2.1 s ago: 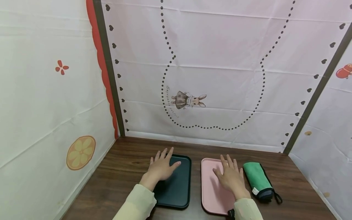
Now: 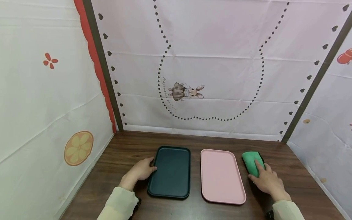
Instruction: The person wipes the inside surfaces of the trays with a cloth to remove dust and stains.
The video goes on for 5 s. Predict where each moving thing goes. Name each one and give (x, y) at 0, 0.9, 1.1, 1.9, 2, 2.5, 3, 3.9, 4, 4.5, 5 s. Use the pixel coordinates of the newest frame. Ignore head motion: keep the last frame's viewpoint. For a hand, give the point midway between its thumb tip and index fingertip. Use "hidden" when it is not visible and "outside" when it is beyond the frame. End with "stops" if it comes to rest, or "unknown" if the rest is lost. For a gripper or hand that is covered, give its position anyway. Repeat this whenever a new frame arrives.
green cloth with black trim: (256, 167) (256, 167) (256, 167) (254, 164) (254, 163) (249, 162) (242, 159) (228, 158) (227, 158) (221, 158) (210, 161)
right hand: (244, 166) (246, 168) (247, 167) (249, 166) (248, 165) (244, 163) (238, 161) (223, 161) (221, 161) (216, 162) (206, 164)

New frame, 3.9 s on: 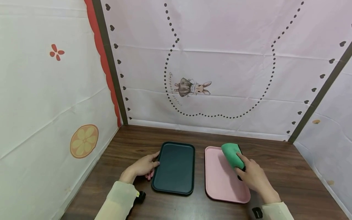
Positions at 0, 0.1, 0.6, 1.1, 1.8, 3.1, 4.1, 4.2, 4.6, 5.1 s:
green cloth with black trim: (234, 157) (233, 157) (228, 157) (216, 159) (201, 164) (191, 168) (188, 164) (187, 164) (185, 161) (184, 159)
right hand: (228, 160) (227, 160) (221, 160) (211, 162) (197, 166) (189, 169) (186, 165) (186, 165) (185, 163) (182, 160)

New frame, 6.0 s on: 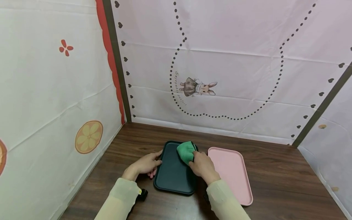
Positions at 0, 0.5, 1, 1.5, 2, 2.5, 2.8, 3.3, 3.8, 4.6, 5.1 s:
green cloth with black trim: (188, 153) (188, 152) (187, 152) (186, 151) (182, 151) (179, 150) (177, 150) (175, 151) (174, 152) (173, 155) (174, 155)
right hand: (184, 157) (184, 156) (182, 157) (179, 157) (176, 156) (171, 156) (170, 156) (169, 156) (168, 158) stops

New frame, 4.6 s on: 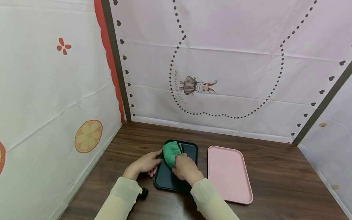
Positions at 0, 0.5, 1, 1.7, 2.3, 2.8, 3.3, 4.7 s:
green cloth with black trim: (173, 154) (173, 154) (173, 154) (173, 156) (172, 160) (172, 162) (170, 165) (168, 172)
right hand: (167, 161) (168, 159) (165, 157) (163, 160) (162, 163) (161, 166) (159, 169) (156, 177)

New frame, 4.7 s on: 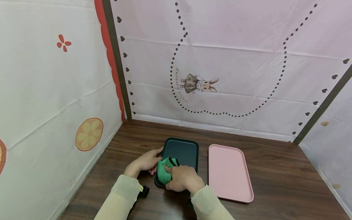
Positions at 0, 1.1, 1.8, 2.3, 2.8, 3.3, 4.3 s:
green cloth with black trim: (168, 170) (167, 174) (169, 175) (171, 175) (175, 176) (179, 176) (185, 176)
right hand: (157, 176) (157, 180) (158, 180) (161, 181) (165, 182) (169, 182) (176, 181)

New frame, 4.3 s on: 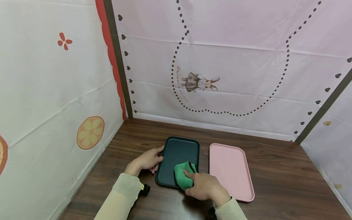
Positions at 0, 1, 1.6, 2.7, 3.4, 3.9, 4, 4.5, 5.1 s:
green cloth with black trim: (186, 175) (187, 171) (187, 167) (188, 161) (188, 158) (189, 156) (188, 155) (189, 152) (189, 150)
right hand: (177, 180) (178, 175) (178, 170) (178, 164) (178, 160) (178, 157) (178, 157) (179, 154) (179, 152)

